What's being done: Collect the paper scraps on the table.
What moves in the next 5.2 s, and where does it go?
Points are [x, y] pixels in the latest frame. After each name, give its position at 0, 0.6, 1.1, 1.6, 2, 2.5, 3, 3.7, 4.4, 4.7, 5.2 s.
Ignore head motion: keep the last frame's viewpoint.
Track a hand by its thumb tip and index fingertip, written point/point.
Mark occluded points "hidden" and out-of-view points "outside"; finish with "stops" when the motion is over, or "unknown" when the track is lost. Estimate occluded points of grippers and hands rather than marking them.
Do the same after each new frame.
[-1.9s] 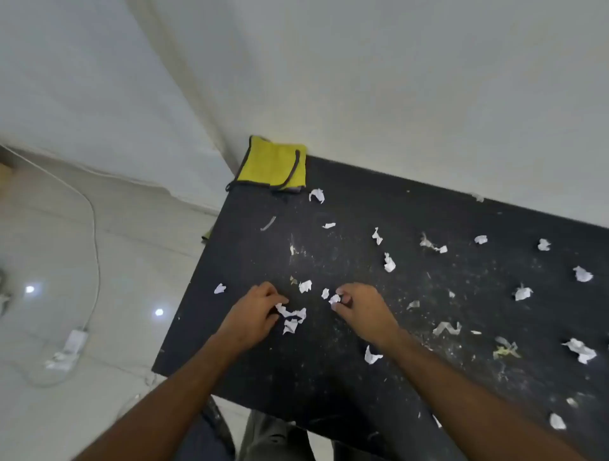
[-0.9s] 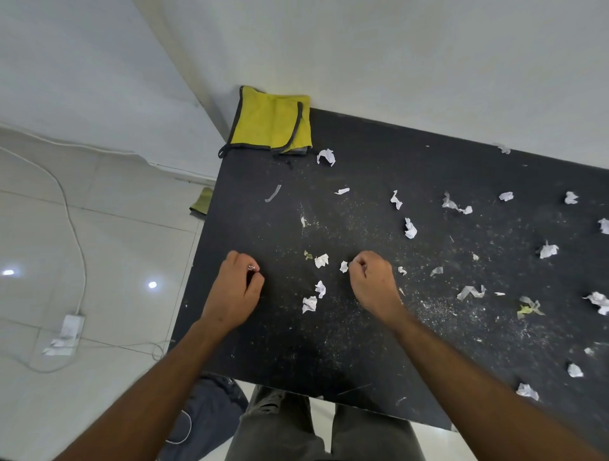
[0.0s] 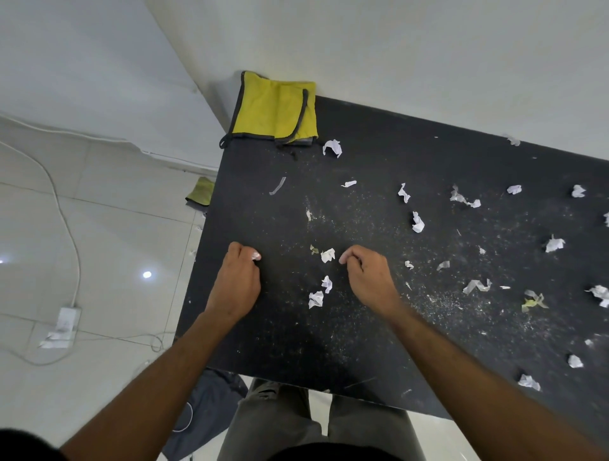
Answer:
crumpled white paper scrap: [328, 255] [349, 259] hidden hidden hidden hidden hidden hidden hidden hidden hidden
crumpled white paper scrap: [316, 298] [317, 299] [301, 292] hidden hidden hidden hidden hidden hidden hidden hidden
crumpled white paper scrap: [327, 283] [327, 283] [324, 286] [356, 291] hidden hidden hidden hidden hidden hidden hidden
thin grey paper strip: [278, 186] [278, 186] [278, 186] [278, 186] [278, 186] [278, 186] [278, 186] [289, 175] hidden hidden hidden
small white paper strip: [349, 183] [349, 183] [349, 183] [349, 183] [349, 183] [349, 183] [350, 183] [374, 178] hidden hidden hidden
left hand: [251, 260]/[255, 258] [307, 287]/[298, 302] [304, 290]/[302, 298] [316, 257]/[313, 244] [301, 260]/[301, 264] [286, 232]/[291, 234] [280, 187]/[271, 175] [284, 174]/[288, 167] [286, 176]/[285, 179] [298, 157]/[296, 164] [328, 144]/[322, 149]
right hand: [357, 258]/[342, 264] [351, 259]/[349, 262] [327, 292]/[323, 279] [362, 292]/[348, 290] [341, 320]/[334, 316] [365, 230]/[354, 236] [349, 185]/[350, 180] [375, 178]/[368, 180] [388, 181]/[381, 188] [388, 175]/[381, 183] [398, 173]/[402, 186]

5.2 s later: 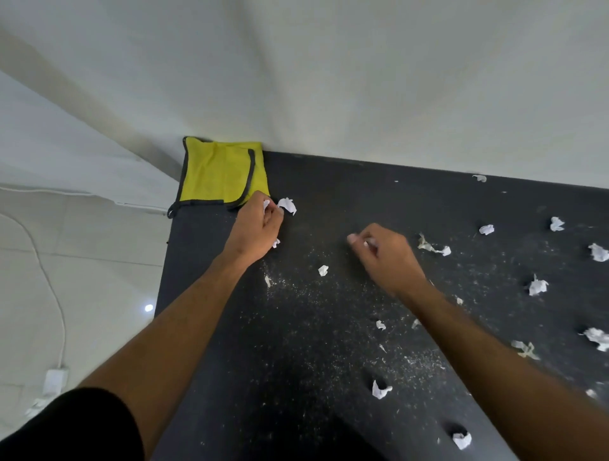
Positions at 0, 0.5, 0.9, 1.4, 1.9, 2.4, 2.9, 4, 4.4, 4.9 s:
crumpled white paper scrap: [385, 277] [385, 277] [385, 277] [385, 277] [385, 277] [373, 263] hidden hidden hidden hidden
left hand: [277, 206]/[272, 211] [282, 203]/[277, 206] [267, 237]/[268, 226] [264, 229]/[257, 236] [276, 238]/[269, 222] [261, 231]/[257, 232] [246, 235]/[251, 229] [389, 409]/[389, 374] [387, 395]/[386, 384] [394, 374]/[387, 371]
right hand: [351, 235]/[360, 244] [336, 261]/[341, 269] [371, 240]/[368, 246] [381, 233]/[382, 243] [400, 266]/[395, 269] [370, 261]/[364, 256] [270, 208]/[282, 200] [449, 380]/[441, 393] [465, 441]/[479, 432] [476, 429]/[474, 431]

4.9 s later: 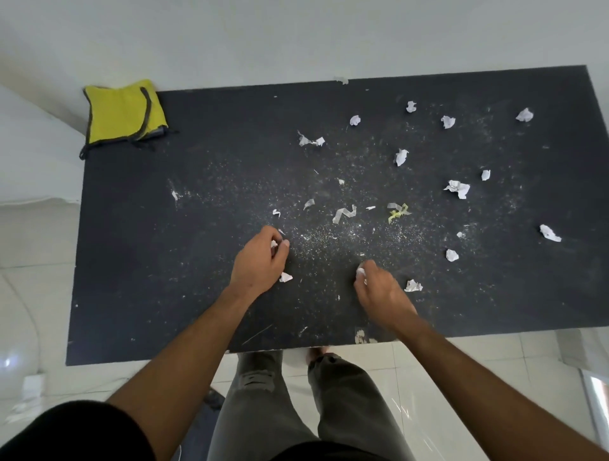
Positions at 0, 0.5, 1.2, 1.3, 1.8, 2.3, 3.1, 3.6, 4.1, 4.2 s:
wavy grey paper strip: [344, 213] [341, 214] [336, 226] [334, 229] hidden hidden hidden hidden hidden hidden
grey and white paper scrap: [310, 141] [310, 141] [310, 141] [310, 141] [310, 141] [310, 141] [310, 141] [313, 144] [320, 150] [332, 164]
crumpled white paper scrap: [355, 121] [355, 121] [355, 121] [355, 121] [355, 121] [355, 121] [355, 121] [354, 121] [396, 143] [413, 162]
left hand: [283, 240]/[280, 242] [272, 213]/[270, 219] [293, 277]/[286, 267] [287, 271]/[284, 271] [256, 252]/[259, 246] [267, 252]/[269, 250] [306, 151]/[305, 149] [310, 140]/[304, 143] [316, 150]/[314, 153] [328, 162]/[332, 158]
right hand: [359, 273]/[361, 278] [337, 215]/[345, 202] [335, 232]/[333, 231] [334, 229]/[332, 234] [312, 203]/[314, 200] [315, 199]/[317, 206] [360, 176]/[352, 186] [358, 114]/[363, 113] [395, 142]/[393, 146] [413, 159]/[408, 165]

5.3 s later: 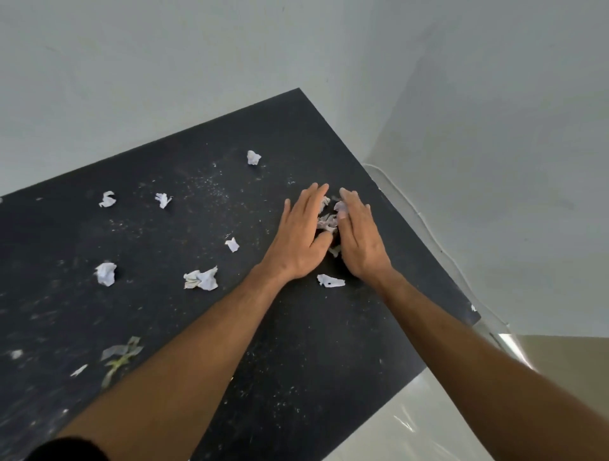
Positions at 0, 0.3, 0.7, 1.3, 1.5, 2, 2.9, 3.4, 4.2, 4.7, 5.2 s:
yellow-green scrap: [120, 357] [120, 357] [120, 357] [120, 357] [123, 353] [112, 378] hidden hidden hidden hidden hidden
large crumpled white paper scrap: [201, 278] [201, 278] [201, 278] [201, 278] [201, 278] [199, 268] [228, 247] hidden hidden hidden hidden
crumpled white paper scrap: [106, 274] [106, 274] [106, 274] [106, 274] [106, 274] [106, 274] [106, 274] [80, 273] hidden hidden hidden
small white paper scrap: [217, 381] [217, 381] [220, 380] [212, 337] [219, 297] hidden hidden hidden hidden hidden hidden
crumpled white paper scrap: outside outside outside hidden hidden hidden [123, 414] [121, 415] [213, 250] hidden hidden
left hand: [320, 233]/[323, 189] [272, 270]/[286, 222] outside/[174, 432] [114, 419]/[127, 392] [103, 381]/[103, 366] [100, 395]/[104, 408] [75, 314]/[90, 317] [76, 276]/[84, 274] [121, 199]/[117, 195] [160, 198]/[162, 182] [169, 197]/[155, 224]
right hand: [344, 213]/[341, 195] [327, 251]/[312, 233] [220, 399]/[218, 367] [213, 342]/[205, 336] [208, 297]/[207, 289] [189, 280]/[199, 248] [228, 249]/[234, 249] [121, 414]/[122, 390] [208, 248]/[211, 250] [246, 201]/[239, 197] [266, 156]/[259, 158]

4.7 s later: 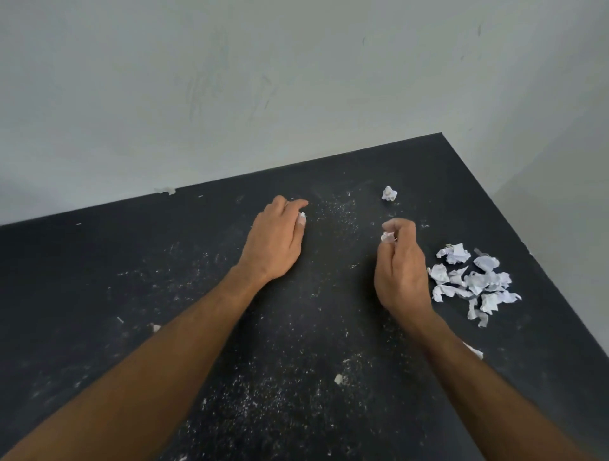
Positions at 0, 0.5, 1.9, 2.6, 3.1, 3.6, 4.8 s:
bunch of white paper scraps: [472, 281] [472, 281] [472, 281] [480, 278] [476, 277] [463, 280] [455, 269]
left hand: [301, 216]/[303, 201] [312, 217]/[291, 240] [471, 264]/[459, 274] [479, 245]/[473, 225] [473, 248]/[462, 227] [445, 267]/[437, 241] [449, 289]/[437, 261]
right hand: [389, 237]/[383, 232] [414, 195]/[406, 196] [552, 301]/[542, 305] [518, 256]/[510, 234] [475, 275]/[479, 240] [441, 330]/[471, 245] [455, 275]/[450, 261]

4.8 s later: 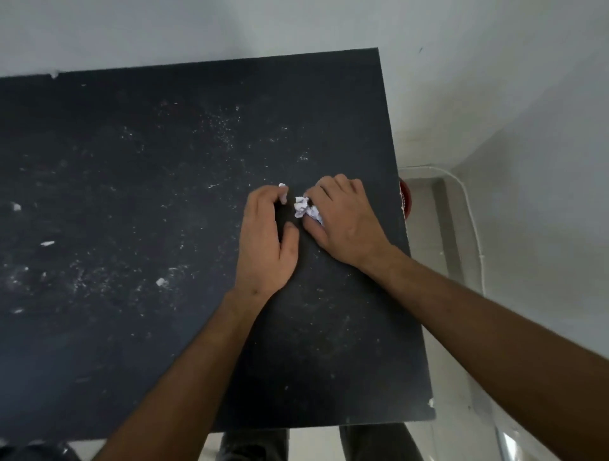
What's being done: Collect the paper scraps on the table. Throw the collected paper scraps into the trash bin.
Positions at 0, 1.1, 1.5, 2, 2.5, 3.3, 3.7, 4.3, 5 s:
bunch of white paper scraps: [308, 207] [450, 143] [441, 172] [385, 209] stops
left hand: [285, 225]/[284, 194] [437, 164]/[437, 155] [421, 191]/[422, 188] [371, 219]/[372, 217] [389, 223]/[380, 206] [452, 152]/[436, 143] [413, 149]/[401, 144] [410, 150]/[400, 149] [410, 150]/[399, 150]
right hand: [305, 213]/[312, 199] [448, 123]/[455, 128] [440, 162]/[446, 163] [379, 198]/[378, 199] [393, 202]/[391, 190] [415, 173]/[415, 173] [405, 178]/[405, 176] [406, 169]/[403, 173] [404, 177]/[401, 174]

